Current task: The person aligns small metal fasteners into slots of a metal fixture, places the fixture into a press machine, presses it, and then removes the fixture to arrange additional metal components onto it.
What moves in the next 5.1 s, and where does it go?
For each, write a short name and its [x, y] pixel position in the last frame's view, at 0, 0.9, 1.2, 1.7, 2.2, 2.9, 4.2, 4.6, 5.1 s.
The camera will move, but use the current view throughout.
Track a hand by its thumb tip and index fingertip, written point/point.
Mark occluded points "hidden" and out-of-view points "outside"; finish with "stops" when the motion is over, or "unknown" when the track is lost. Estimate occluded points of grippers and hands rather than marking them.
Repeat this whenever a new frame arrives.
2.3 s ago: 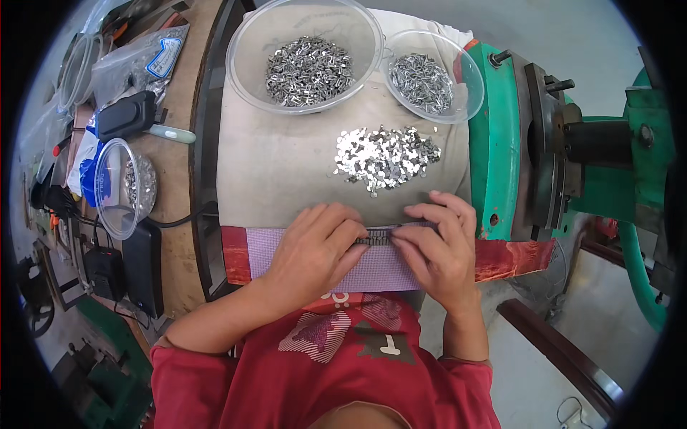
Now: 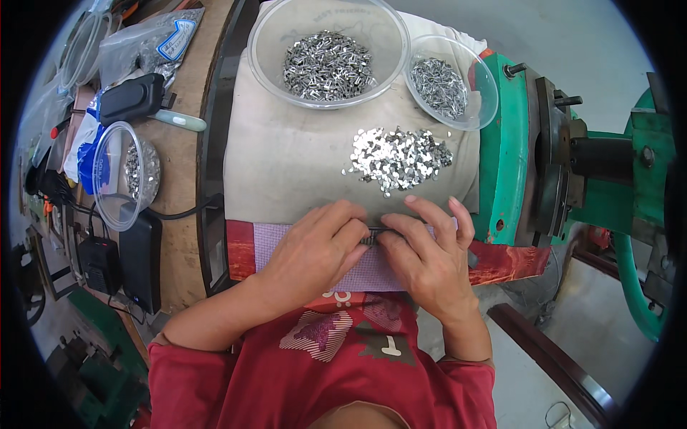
slotted dark metal fixture bar: [368, 236] [371, 236] [368, 238] [365, 239] [354, 236] [359, 235] [361, 228] stops
left hand: [357, 251]/[359, 236] [354, 245]/[352, 235] [352, 251]/[353, 236] [351, 255]/[353, 235] [305, 253]/[307, 233] [303, 257]/[329, 240] [315, 240]/[320, 218] [315, 236]/[320, 211] [317, 236]/[319, 211]
right hand: [391, 249]/[386, 242] outside [417, 266]/[410, 251] [410, 265]/[402, 243] [406, 259]/[398, 241] [403, 259]/[405, 245] [401, 246]/[407, 231] stops

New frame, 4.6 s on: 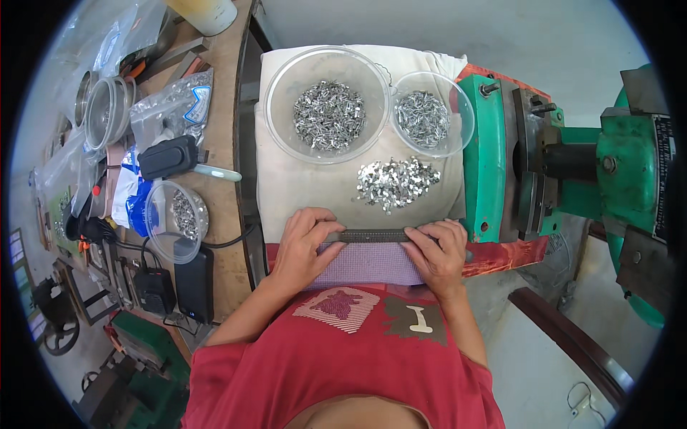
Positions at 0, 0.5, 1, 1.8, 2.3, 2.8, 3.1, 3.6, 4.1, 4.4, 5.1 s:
left hand: [336, 247]/[338, 229] [337, 247]/[337, 228] [359, 250]/[346, 228] [345, 247]/[343, 227] [347, 244]/[342, 219] [347, 242]/[341, 215] [346, 240]/[342, 214] [346, 239]/[341, 210] [345, 237]/[340, 209] [351, 231]/[352, 207] [428, 128]/[431, 110]
right hand: [404, 246]/[409, 233] [404, 246]/[409, 233] [403, 245]/[409, 233] [405, 251]/[409, 232] [433, 132]/[435, 118] [422, 120]/[421, 117] [422, 123]/[420, 120] [418, 123]/[419, 123] [412, 119]/[414, 122] [413, 127]/[411, 122] [440, 115]/[433, 111]

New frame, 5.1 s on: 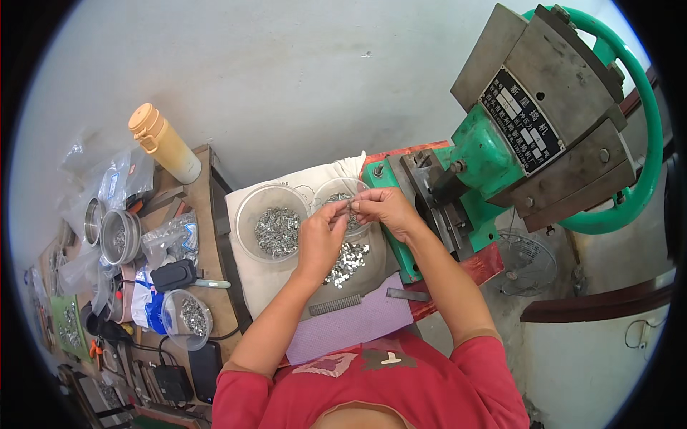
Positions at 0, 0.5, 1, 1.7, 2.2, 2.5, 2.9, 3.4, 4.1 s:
small silver metal fastener: [350, 203] [350, 202] [350, 202] [341, 200] [343, 196] [342, 207] [336, 234] hidden hidden
left hand: [345, 217]/[344, 204] [342, 211]/[342, 206] [343, 208]/[342, 209] [339, 202]/[335, 202] [339, 204]/[339, 200] [339, 214]/[339, 213] [330, 241]/[328, 232] [316, 323]/[311, 308] [309, 330]/[303, 317]
right hand: [351, 205]/[348, 204] [351, 204]/[347, 204] [352, 205]/[343, 200] [351, 195]/[344, 185] [345, 196]/[341, 196] [344, 205]/[341, 206] [351, 216]/[347, 219] [333, 297]/[333, 292] [331, 299]/[331, 296]

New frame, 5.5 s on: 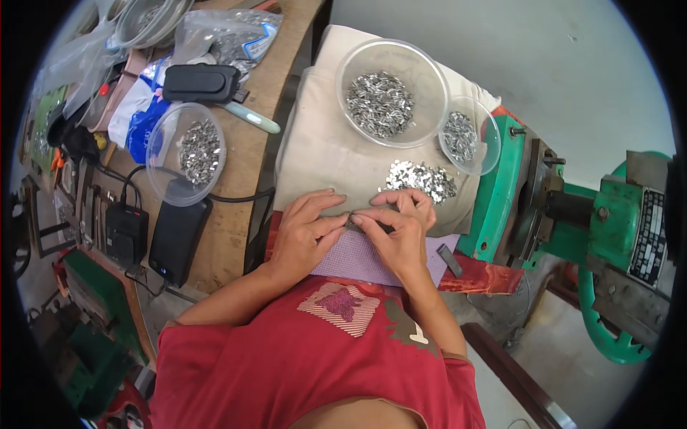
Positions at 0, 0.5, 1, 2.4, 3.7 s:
slotted dark metal fixture bar: [351, 222] [352, 222] [358, 226] [363, 229] [371, 232]
right hand: [356, 224]/[360, 215] [355, 220]/[363, 215] [364, 225]/[373, 219] [375, 232]/[382, 223] [390, 232]/[396, 226]

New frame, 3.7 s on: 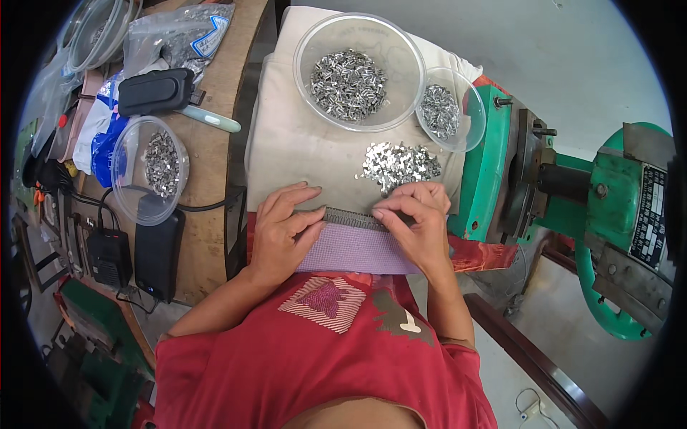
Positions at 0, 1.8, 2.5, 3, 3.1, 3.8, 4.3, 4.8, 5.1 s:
small silver metal fastener: hidden hidden [430, 161] [356, 204] [364, 199] [385, 210] [385, 207] [386, 192] [333, 194]
right hand: [374, 219]/[379, 212] [425, 110]/[428, 110] [430, 154]/[430, 159] [358, 207]/[358, 210] [363, 204]/[362, 206] [385, 212]/[382, 213] [385, 212]/[381, 214] [438, 163]/[435, 167] [430, 170]/[431, 165]

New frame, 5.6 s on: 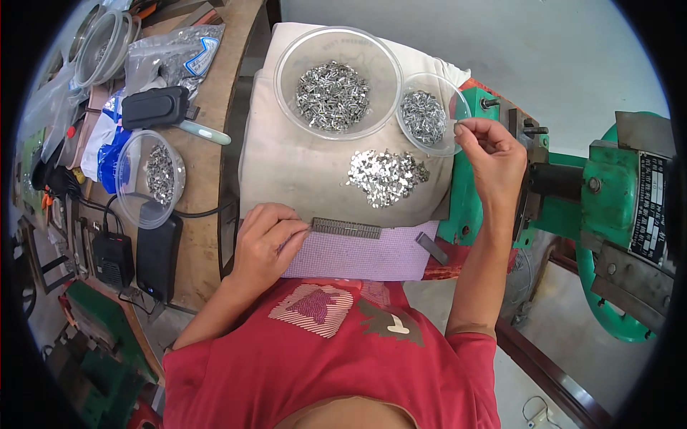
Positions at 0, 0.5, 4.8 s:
right hand: [458, 126]/[458, 122] [446, 124]/[451, 116] [371, 221]/[370, 215]

